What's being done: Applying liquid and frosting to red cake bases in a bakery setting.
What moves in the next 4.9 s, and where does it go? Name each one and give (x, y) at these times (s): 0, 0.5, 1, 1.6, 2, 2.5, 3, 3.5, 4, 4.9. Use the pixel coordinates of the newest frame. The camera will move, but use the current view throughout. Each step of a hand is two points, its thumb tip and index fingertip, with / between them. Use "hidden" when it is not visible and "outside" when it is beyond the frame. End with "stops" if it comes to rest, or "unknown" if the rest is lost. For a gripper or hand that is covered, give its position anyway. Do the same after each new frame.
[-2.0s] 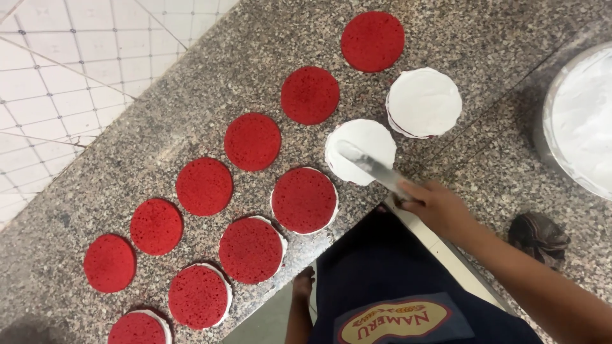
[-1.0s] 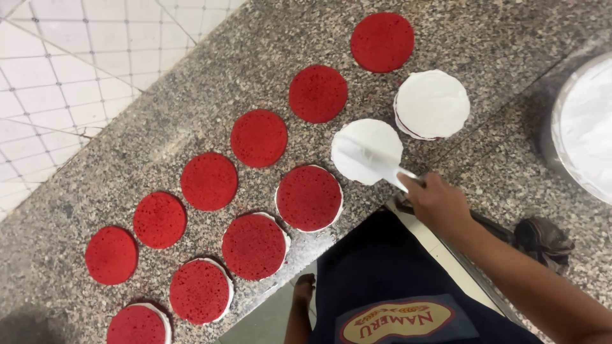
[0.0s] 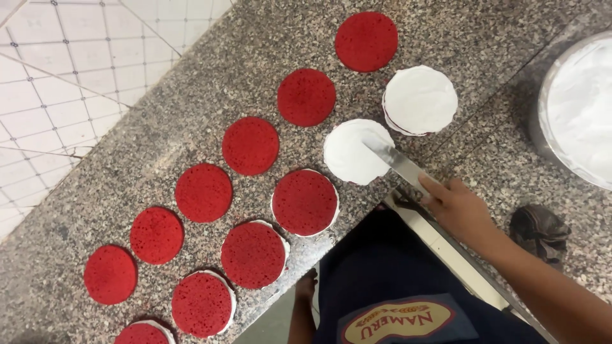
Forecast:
long metal icing spatula with black handle: (421, 182) (404, 194) (404, 185) (399, 191) (410, 204) (414, 200) outside (598, 238) (593, 264) outside
left hand: (313, 269)/(316, 267) (314, 269)/(318, 269) (311, 267)/(314, 266) (308, 266)/(311, 266) (312, 266)/(314, 269) (311, 263)/(313, 262) (324, 246)/(325, 249) (333, 247)/(333, 250) (333, 247)/(334, 249) (334, 237)/(331, 238)
right hand: (426, 202)/(421, 178) (417, 218)/(412, 195) (412, 207)/(402, 188) (409, 211)/(403, 188) (421, 226)/(417, 205) (432, 219)/(426, 200) outside (583, 236)/outside (607, 270)/(583, 271) outside

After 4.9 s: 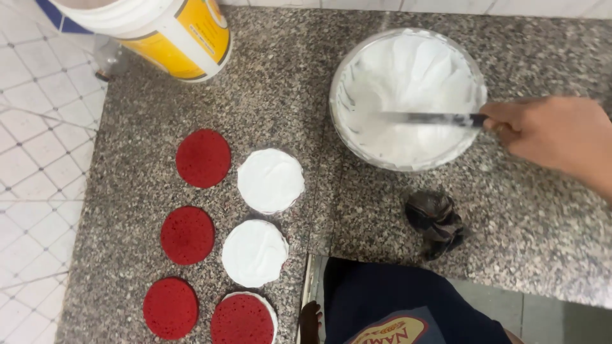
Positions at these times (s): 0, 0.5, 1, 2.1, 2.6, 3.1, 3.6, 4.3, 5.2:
long metal icing spatula with black handle: (471, 120) (454, 135) (467, 126) (287, 318) (286, 318) (287, 321) (280, 313) (266, 305) (264, 313)
left hand: (313, 300)/(315, 299) (327, 307)/(326, 307) (332, 311)/(334, 312) outside outside outside outside outside outside
right hand: (492, 137)/(485, 127) (468, 132)/(466, 130) (486, 116)/(481, 113) (311, 325)/(284, 314) (304, 330)/(279, 321) (307, 330)/(286, 313) (295, 322)/(273, 317) (286, 315)/(263, 308) (285, 319)/(260, 308)

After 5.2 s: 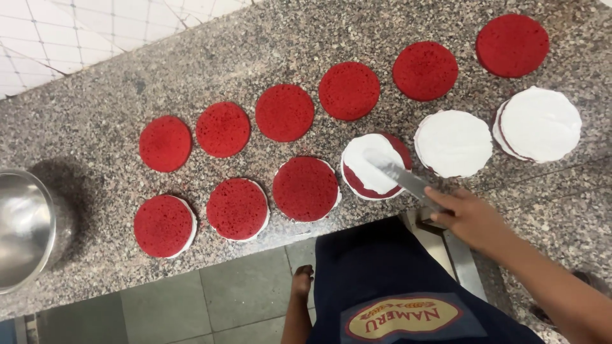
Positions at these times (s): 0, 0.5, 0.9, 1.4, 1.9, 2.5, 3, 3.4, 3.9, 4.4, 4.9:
long metal icing spatula with black handle: (424, 191) (430, 196) (434, 203) (436, 214) (434, 225) (431, 228) (428, 227) (436, 213) (418, 202) (406, 192) (400, 190)
right hand: (434, 214)/(427, 186) (432, 221)/(428, 194) (436, 229)/(433, 202) (440, 239)/(438, 212) (446, 249)/(444, 220) (443, 250)/(438, 227) (434, 254)/(435, 227) (442, 240)/(440, 214) (428, 228)/(427, 200) (416, 217)/(413, 189) (410, 217)/(407, 188)

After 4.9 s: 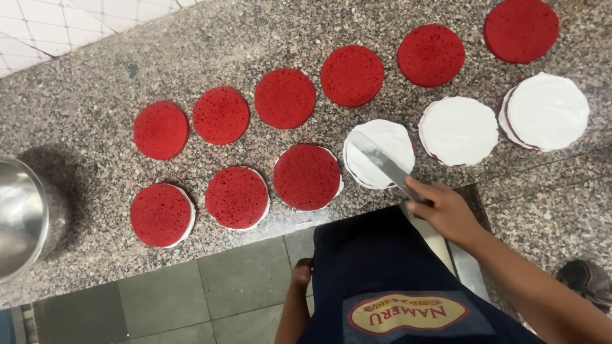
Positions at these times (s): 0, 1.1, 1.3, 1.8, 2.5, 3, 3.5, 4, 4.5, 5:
long metal icing spatula with black handle: (404, 182) (429, 194) (432, 207) (446, 201) (443, 220) (464, 226) (464, 223) (458, 211) (442, 215) (437, 200)
right hand: (413, 210)/(411, 180) (428, 217)/(423, 192) (439, 230)/(436, 201) (447, 226)/(446, 198) (450, 246)/(450, 216) (459, 255)/(459, 227) (463, 253)/(458, 228) (458, 236)/(459, 211) (452, 237)/(446, 214) (439, 234)/(438, 205)

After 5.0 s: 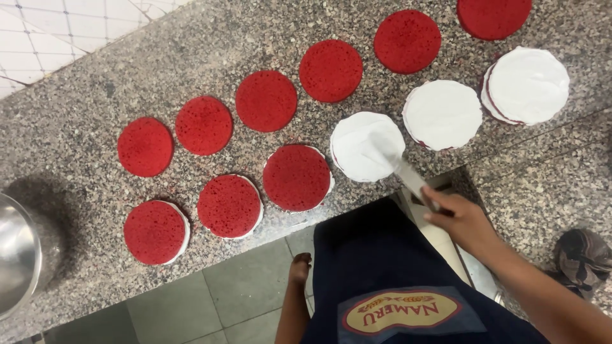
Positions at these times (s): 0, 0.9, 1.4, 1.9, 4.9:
long metal icing spatula with black handle: (420, 188) (411, 189) (422, 189) (418, 209) outside
right hand: (424, 221)/(421, 193) (426, 209)/(418, 181) (427, 213)/(427, 183) (429, 232)/(425, 204) outside

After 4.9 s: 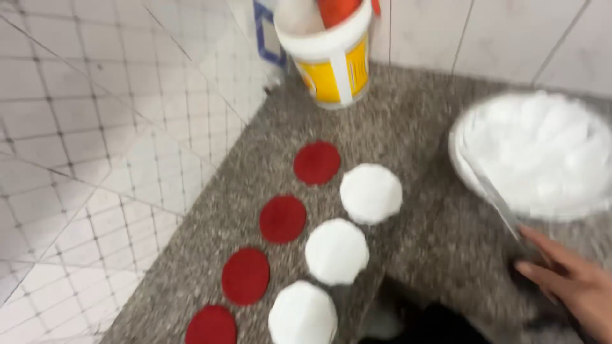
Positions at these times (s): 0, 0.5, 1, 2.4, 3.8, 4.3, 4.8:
long metal icing spatula with black handle: (518, 234) (586, 158) (541, 173) (292, 333) outside (611, 172) (442, 252)
right hand: (526, 272)/(534, 241) (609, 182)/(600, 158) (555, 173)/(543, 168) outside/(291, 325) outside (610, 163)/(604, 166) (463, 256)/(450, 256)

